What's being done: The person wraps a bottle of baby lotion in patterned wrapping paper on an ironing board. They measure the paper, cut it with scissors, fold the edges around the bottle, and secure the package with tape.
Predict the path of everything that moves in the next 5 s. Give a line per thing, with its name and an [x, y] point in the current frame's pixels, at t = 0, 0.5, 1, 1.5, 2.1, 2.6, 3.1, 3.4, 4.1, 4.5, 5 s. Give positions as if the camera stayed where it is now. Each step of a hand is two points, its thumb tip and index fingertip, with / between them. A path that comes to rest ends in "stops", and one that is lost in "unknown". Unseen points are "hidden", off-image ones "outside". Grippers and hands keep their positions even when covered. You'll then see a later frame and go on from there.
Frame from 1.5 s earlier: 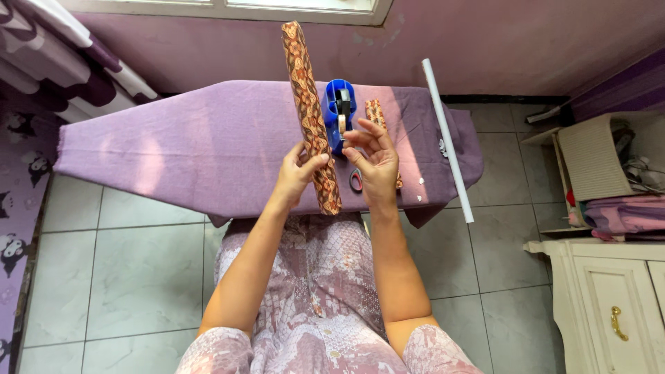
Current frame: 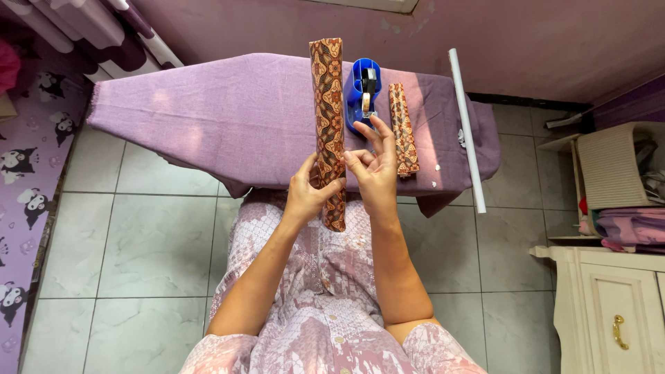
long batik-paper wrapped package: [329, 133] [332, 135] [328, 136] [301, 116] [298, 117] [298, 117] [298, 117] [298, 117] [298, 117] [298, 119] [294, 133]
small clear tape roll: [366, 102] [366, 102] [366, 102] [366, 102] [366, 102] [368, 99] [368, 89] [373, 87] [376, 99] [370, 101] [370, 101]
left hand: [343, 181]/[329, 151] [343, 184]/[329, 151] [339, 176]/[333, 155] [318, 143]/[286, 132] [341, 126]/[328, 107] [368, 98]/[359, 107] [366, 92]/[366, 93] [369, 99]/[366, 92] [373, 112]/[359, 99] [325, 132]/[303, 109] [306, 148]/[298, 142]
right hand: [346, 154]/[373, 119] [341, 154]/[360, 123] [334, 153]/[349, 128] [348, 154]/[356, 142] [375, 112]/[375, 106] [359, 117]/[364, 110] [361, 114]/[378, 100] [369, 120]/[383, 108] [370, 124]/[379, 118] [362, 151]/[368, 141] [330, 159]/[331, 142]

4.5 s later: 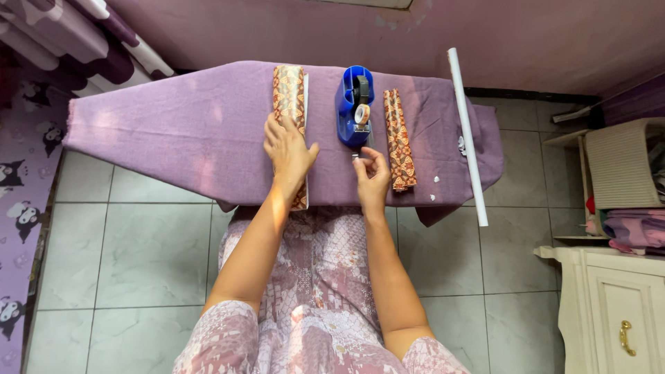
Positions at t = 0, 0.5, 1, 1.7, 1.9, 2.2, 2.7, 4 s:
long batik-paper wrapped package: [290, 127] [286, 141] [290, 155] [303, 161] [295, 150] [294, 149] [285, 142] [289, 137]
left hand: [317, 142]/[293, 119] [297, 160]/[290, 152] [308, 183]/[296, 154] [319, 192]/[305, 160] [319, 195]/[300, 158] [323, 200]/[304, 162] [327, 202]/[293, 156] [330, 203]/[270, 154]
right hand: [356, 160]/[363, 150] [321, 173]/[323, 154] [327, 173]/[331, 155] [326, 177]/[331, 159] [328, 176]/[333, 157] [330, 180]/[328, 164] [326, 178]/[324, 161] [314, 174]/[327, 166]

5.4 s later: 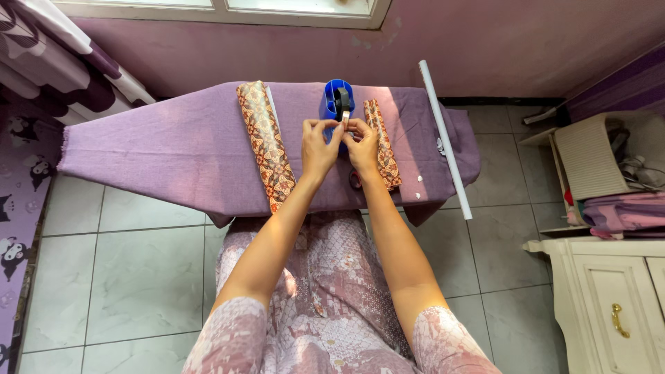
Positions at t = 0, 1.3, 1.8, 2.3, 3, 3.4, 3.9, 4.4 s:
long batik-paper wrapped package: [267, 145] [267, 145] [267, 145] [267, 145] [265, 153] [264, 159] stops
left hand: [342, 128]/[334, 124] [353, 123]/[349, 117] [353, 130]/[345, 121] [342, 132]/[326, 122] [295, 202]/[247, 173] [287, 206]/[256, 182] [294, 214]/[257, 184] [295, 213]/[255, 184]
right hand: [339, 131]/[341, 125] [347, 132]/[359, 124] [347, 143]/[357, 135] [348, 157]/[360, 147] [313, 192]/[321, 166] [299, 195]/[300, 172] [295, 196]/[298, 174] [290, 196]/[293, 181]

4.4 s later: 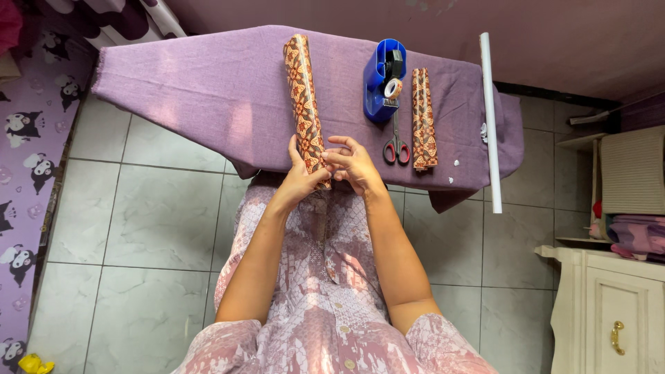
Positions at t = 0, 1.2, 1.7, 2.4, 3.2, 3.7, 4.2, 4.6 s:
long batik-paper wrapped package: [306, 110] [310, 109] [324, 117] [315, 111] [313, 109] stops
left hand: [327, 171]/[292, 136] [336, 177]/[292, 134] [309, 169]/[323, 149] [324, 173]/[341, 144] [327, 169]/[340, 142] stops
right hand: [326, 154]/[330, 140] [335, 170]/[333, 158] [352, 182]/[361, 165] [354, 171]/[360, 166] [336, 170]/[335, 166] [344, 176]/[351, 172] [349, 173]/[351, 164] [347, 170]/[355, 161]

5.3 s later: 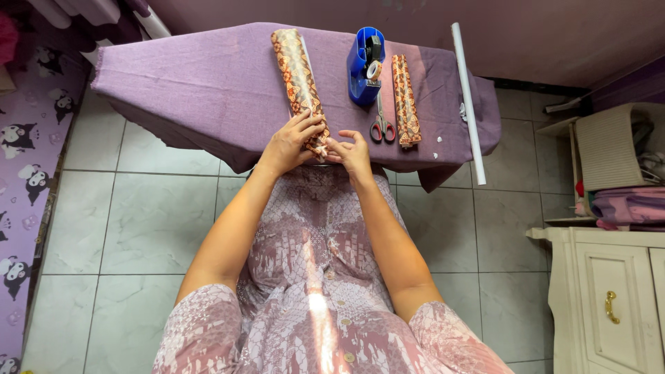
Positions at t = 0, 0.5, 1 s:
long batik-paper wrapped package: [301, 91] [297, 80] [293, 72]
left hand: [313, 152]/[322, 126] [306, 140]/[315, 111] [304, 133]/[312, 105]
right hand: [329, 140]/[339, 132] [324, 133]/[324, 129] [321, 129]/[321, 130]

